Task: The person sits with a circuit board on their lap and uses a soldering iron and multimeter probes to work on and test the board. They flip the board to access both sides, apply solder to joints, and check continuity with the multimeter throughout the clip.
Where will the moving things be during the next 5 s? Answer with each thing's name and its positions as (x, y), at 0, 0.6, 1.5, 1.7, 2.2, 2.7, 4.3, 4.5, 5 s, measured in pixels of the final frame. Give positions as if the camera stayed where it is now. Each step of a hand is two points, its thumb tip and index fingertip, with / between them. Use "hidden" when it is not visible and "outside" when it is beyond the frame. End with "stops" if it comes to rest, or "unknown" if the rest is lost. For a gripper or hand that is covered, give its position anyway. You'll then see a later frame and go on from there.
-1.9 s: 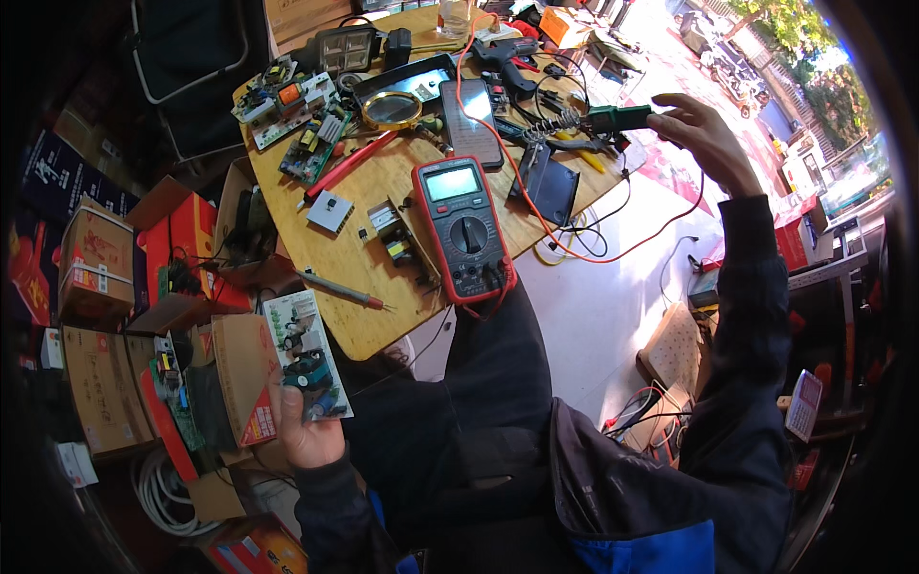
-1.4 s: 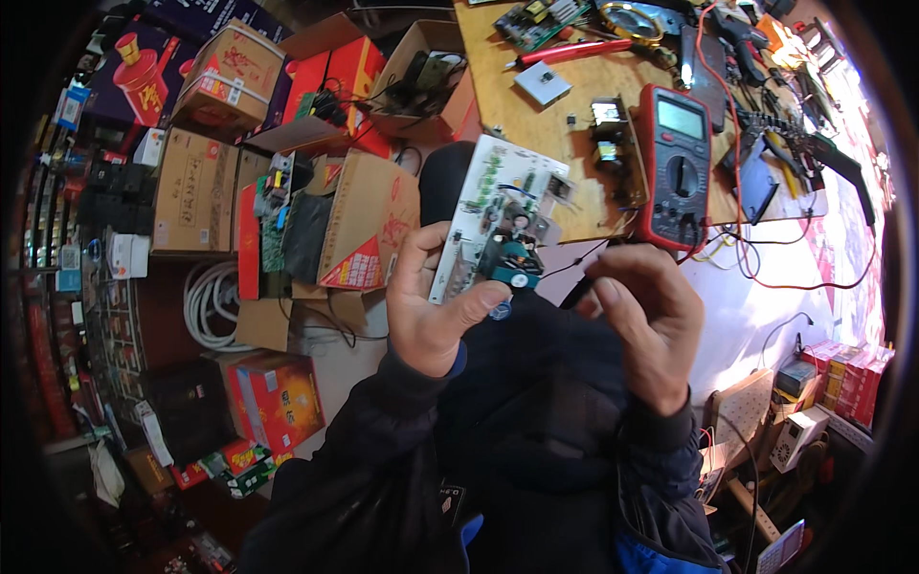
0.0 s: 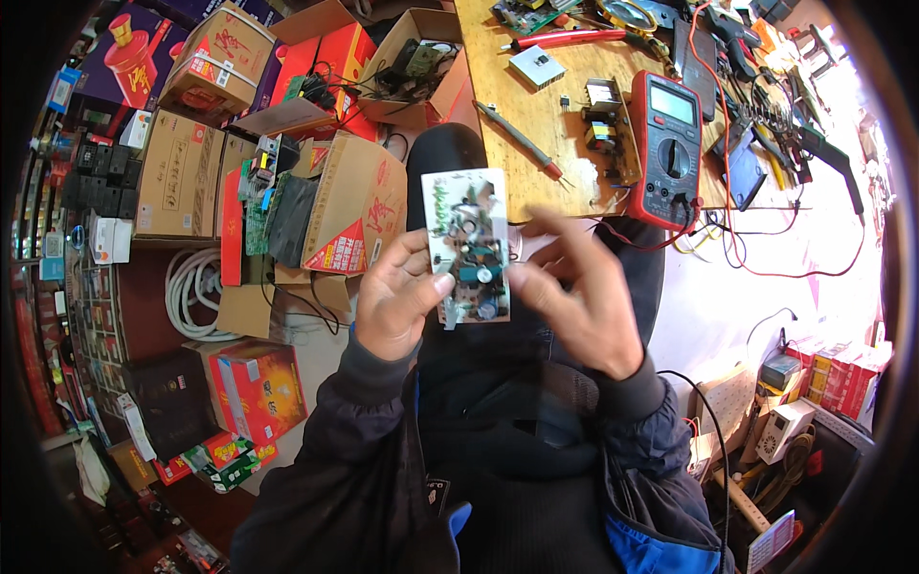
white and green circuit board: (467, 245) (405, 215) stops
grey and red multimeter probe: (523, 142) (537, 83) (499, 277) (499, 286) (495, 288) (491, 291) (506, 291) (507, 291) (499, 302)
left hand: (440, 278)/(444, 231) (418, 260)/(393, 227) (420, 258)/(391, 212) (429, 259)/(389, 210) (429, 259)/(383, 210) (432, 259)/(382, 208) (438, 269)/(387, 220) (436, 271)/(389, 221) (430, 267)/(382, 213)
right hand: (519, 260)/(534, 212) (553, 123)/(556, 105) (469, 282)/(492, 262) (470, 290)/(491, 270) (464, 290)/(485, 269) (464, 292)/(483, 274) (473, 291)/(492, 275) stops

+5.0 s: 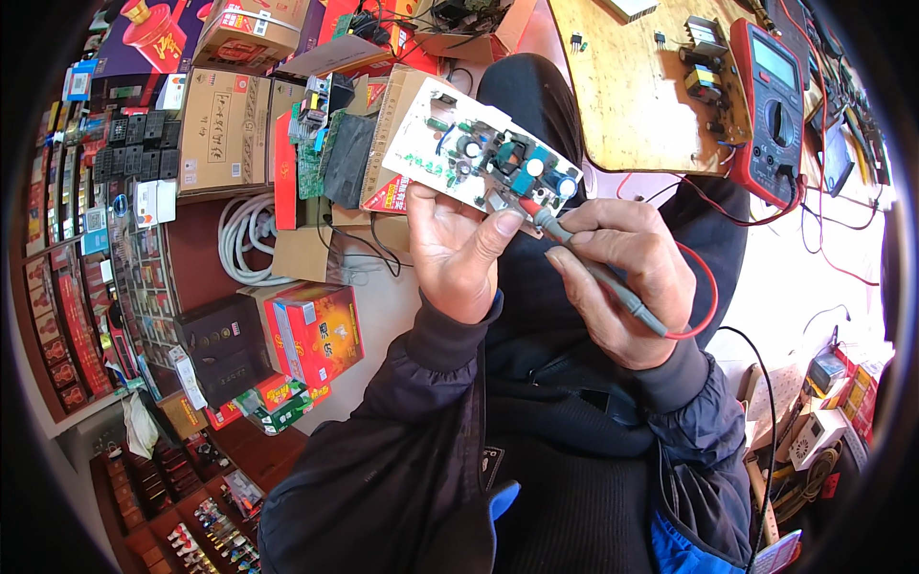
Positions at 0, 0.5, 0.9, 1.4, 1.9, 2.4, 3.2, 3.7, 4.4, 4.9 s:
white and green circuit board: (481, 155) (509, 150) (532, 154) (559, 164) (540, 159) (512, 177) (478, 159) (488, 159) (485, 160) (494, 167)
grey and red multimeter probe: (592, 265) (594, 269) (594, 268) (606, 276) (618, 284) (668, 279) (637, 245) (625, 220) (622, 220) (681, 237)
left hand: (510, 216)/(452, 151) (531, 233)/(474, 170) (532, 237)/(493, 174) (545, 243)/(515, 180) (536, 232)/(504, 164) (469, 185)/(486, 156) (505, 217)/(454, 142) (531, 218)/(471, 139) (527, 215)/(473, 140) (470, 197)/(469, 139)

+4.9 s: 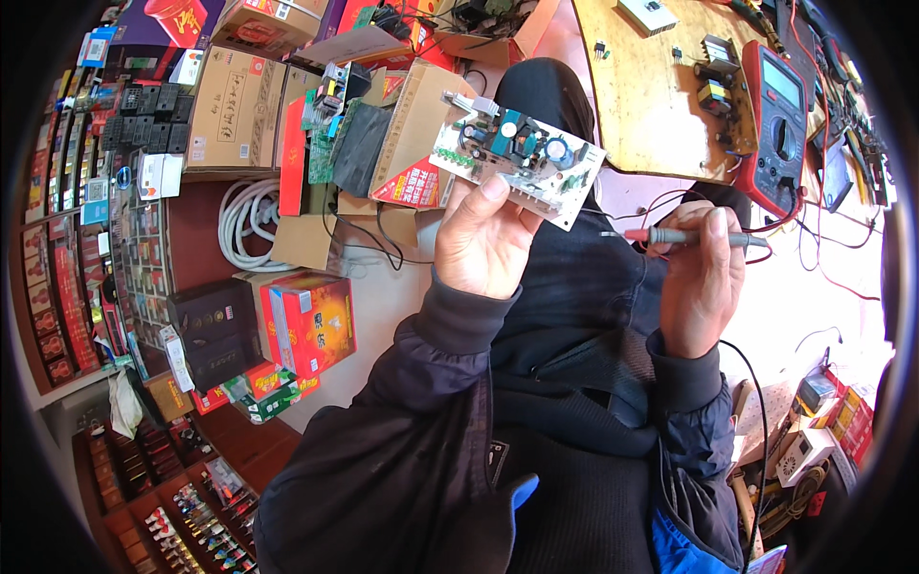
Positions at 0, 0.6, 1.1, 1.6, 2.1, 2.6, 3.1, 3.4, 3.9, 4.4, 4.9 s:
white and green circuit board: (517, 158) (544, 170) (593, 160) (602, 171) (590, 185) (568, 190) (581, 183) (588, 176) (571, 215) (512, 136) (561, 161)
grey and red multimeter probe: (689, 237) (651, 240) (677, 222) (669, 222) (644, 224) (611, 216) (648, 218) (679, 215) (666, 226) (693, 227) (678, 211)
left hand: (493, 184)/(493, 130) (528, 200)/(529, 137) (563, 183)/(571, 140) (561, 196)/(555, 173) (569, 215)/(565, 194) (530, 198)/(548, 174) (553, 218)/(551, 195) (526, 207)/(489, 141) (522, 200)/(549, 175) (474, 152)/(479, 116) (543, 175)/(542, 137)
right hand: (718, 215)/(691, 217) (577, 273)/(640, 158) (608, 228)/(647, 163) (612, 230)/(646, 163) (597, 242)/(624, 170) (571, 255)/(608, 158) (593, 249)/(627, 158) (632, 258)/(649, 160) (628, 276)/(634, 173) (692, 211)/(659, 196) (647, 196)/(653, 149)

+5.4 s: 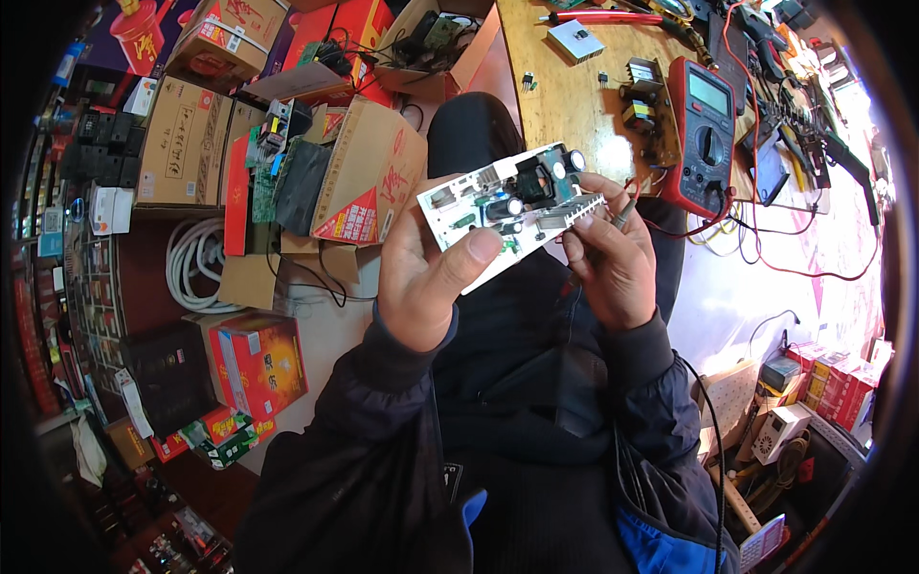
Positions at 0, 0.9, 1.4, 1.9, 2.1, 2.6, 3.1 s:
white and green circuit board: (505, 211) (474, 230) (492, 156) (527, 156) (524, 159) (522, 168) (522, 190)
grey and red multimeter probe: (606, 237) (583, 260) (597, 265) (606, 258) (603, 260) (599, 263) (600, 273)
left hand: (482, 237)/(475, 182) (546, 254)/(521, 155) (547, 225)/(501, 145) (502, 182)/(507, 155) (501, 184)/(512, 161) (446, 164)/(517, 143) (444, 202)/(521, 160)
right hand: (583, 217)/(575, 181) (555, 238)/(534, 217) (543, 244)/(553, 235) (563, 237)/(561, 239) (562, 238)/(560, 238) (568, 247)/(561, 240) (576, 265)/(567, 261)

